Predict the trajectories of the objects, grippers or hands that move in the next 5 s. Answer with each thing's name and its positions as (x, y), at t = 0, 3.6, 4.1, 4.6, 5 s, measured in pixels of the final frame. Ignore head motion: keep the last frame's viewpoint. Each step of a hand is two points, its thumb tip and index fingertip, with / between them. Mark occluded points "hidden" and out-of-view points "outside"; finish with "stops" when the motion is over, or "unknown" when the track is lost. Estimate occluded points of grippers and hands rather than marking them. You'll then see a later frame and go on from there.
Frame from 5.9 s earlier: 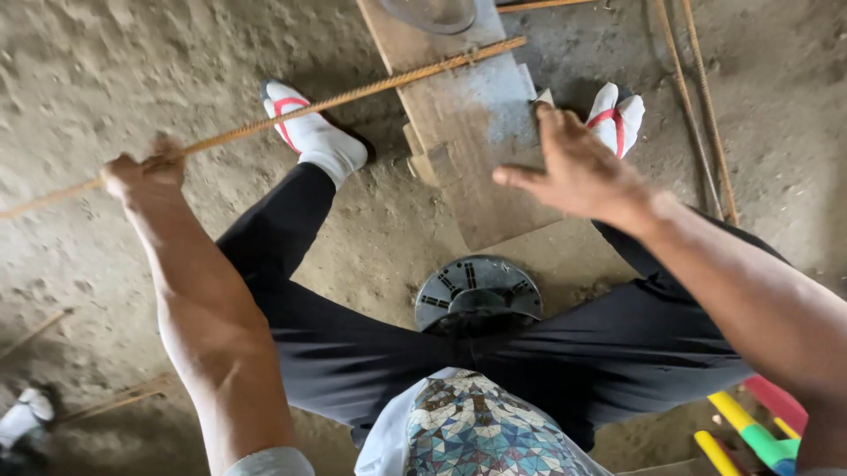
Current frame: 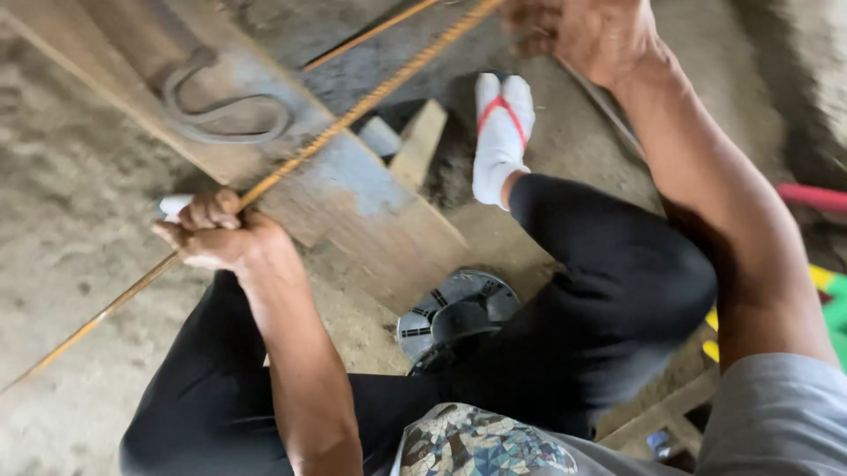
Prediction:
long rusty rebar: (271, 180) outside outside (438, 83) (312, 165)
short rusty rebar piece: (377, 29) outside outside outside outside
left hand: (156, 226)/(197, 240) (548, 18)/outside (557, 10)/outside (525, 31)/(515, 13) (513, 4)/(490, 0)

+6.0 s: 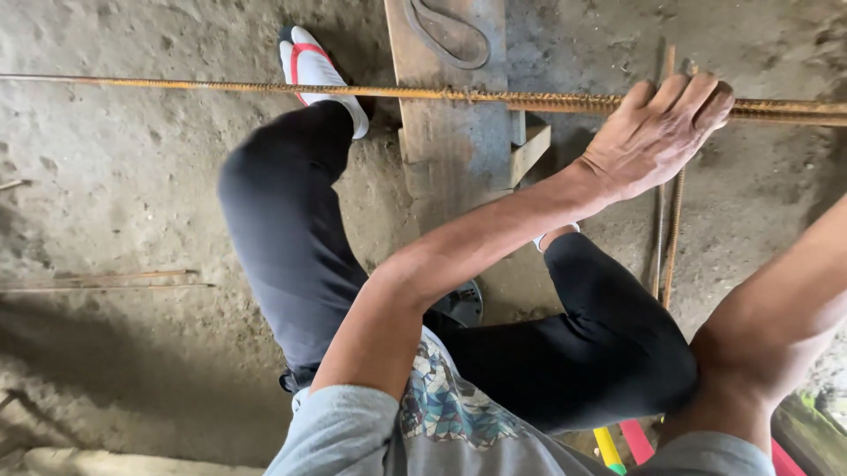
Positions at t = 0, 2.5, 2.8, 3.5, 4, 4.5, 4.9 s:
long rusty rebar: (450, 94) (443, 98) (492, 100) (533, 116) (496, 108) (462, 68) (457, 70)
short rusty rebar piece: (748, 116) hidden (776, 242) (640, 220) (635, 248) stops
metal-frame hacksaw: (439, 24) (439, 24) (439, 24) (439, 24) (439, 24) outside outside
left hand: (711, 108)/(714, 91) (503, 105)/(498, 103) (508, 102)/(507, 102) (517, 115)/(526, 115) (499, 114)/(491, 115) (529, 94)/(533, 61) (526, 93)/(526, 73)

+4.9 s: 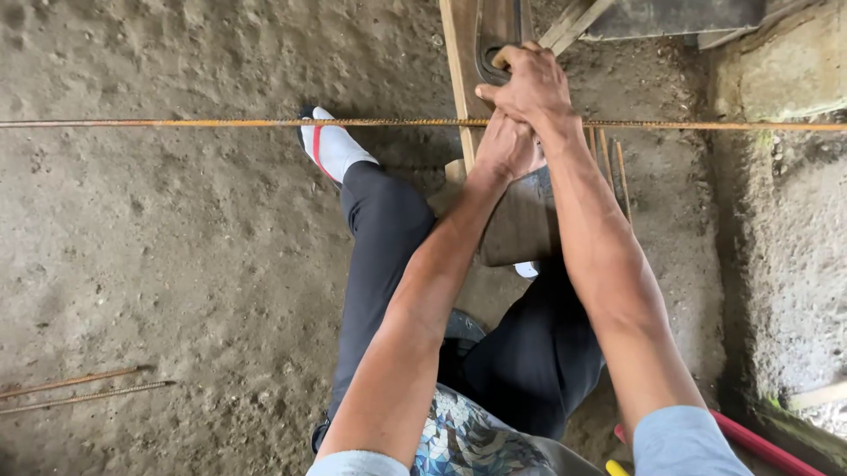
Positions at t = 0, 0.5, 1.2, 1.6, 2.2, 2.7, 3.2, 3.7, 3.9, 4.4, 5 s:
long rusty rebar: (483, 123) (494, 120) (496, 127) (492, 130) (486, 127) (475, 124) (471, 123) stops
metal-frame hacksaw: (498, 29) (519, 16) (617, 123) (594, 139) (574, 140) (561, 142) (563, 138) (563, 133) (559, 141) stops
left hand: (538, 136)/(538, 122) (542, 130)/(545, 118) (551, 125)/(543, 126) (546, 124)/(535, 132) (541, 121)/(529, 132) (541, 122)/(528, 125) (542, 122)/(531, 125) (547, 122)/(535, 125) (548, 122)/(535, 127) (544, 119)/(536, 119) (394, 104)/(375, 123)
right hand: (480, 90)/(497, 63) (501, 39)/(524, 43) (645, 192)/(622, 228) (608, 235)/(582, 259) (589, 232)/(574, 260) (575, 220)/(567, 243) (573, 208)/(563, 228) (575, 201)/(555, 205) (571, 221)/(574, 219) (571, 228)/(560, 234) (568, 218)/(560, 223)

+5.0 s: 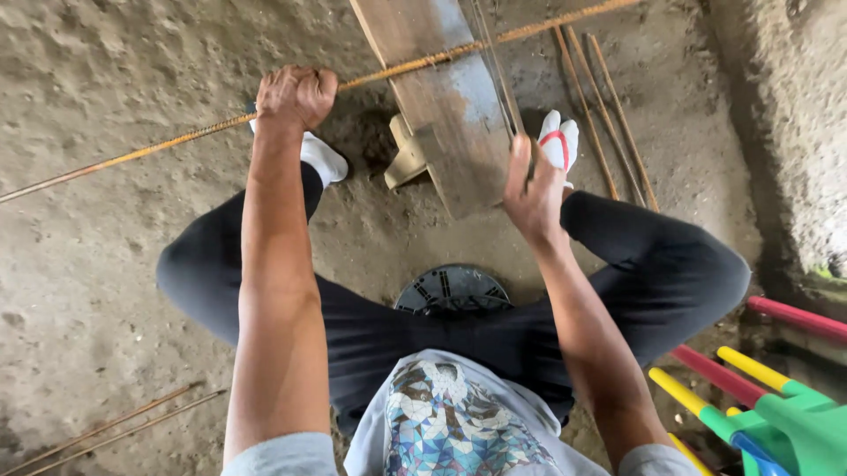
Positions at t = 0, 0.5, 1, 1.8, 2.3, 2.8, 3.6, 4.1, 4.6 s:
metal-frame hacksaw: (495, 63) (486, 24) (481, 10) (478, 16) (487, 48) (516, 95) (511, 79) (507, 82) (494, 15)
right hand: (519, 146)/(516, 153) (517, 113)/(513, 95) (503, 73)/(494, 119) (521, 76)/(509, 134) (530, 132)/(516, 172) (544, 205)/(553, 199) (540, 194)/(550, 180) (543, 207)/(546, 201) (529, 101)/(513, 117)

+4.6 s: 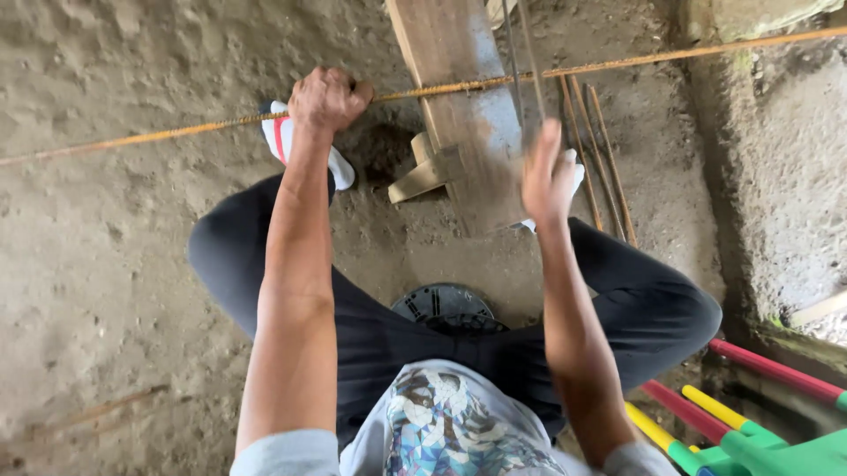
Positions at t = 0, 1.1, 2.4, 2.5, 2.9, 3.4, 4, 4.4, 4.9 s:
long rusty rebar: (437, 90) (417, 94) (411, 100) (407, 97) (408, 95) (412, 98) stops
metal-frame hacksaw: (525, 59) (529, 56) (551, 61) (540, 71) (524, 102) (533, 138) (529, 135) (539, 64) (532, 74)
left hand: (362, 84)/(346, 106) (382, 90)/(360, 98) (376, 123)/(370, 110) (380, 119)/(368, 110) (386, 111)/(366, 102) (381, 109)/(364, 108) (375, 110)/(361, 106) (368, 124)/(361, 88) (380, 112)/(365, 108)
right hand: (549, 140)/(530, 151) (544, 136)/(530, 177) (553, 136)/(530, 188) (543, 157)/(526, 204) (539, 196)/(526, 197) (549, 220)/(533, 259) (551, 220)/(540, 243) (544, 130)/(534, 167) (541, 151)/(518, 195)

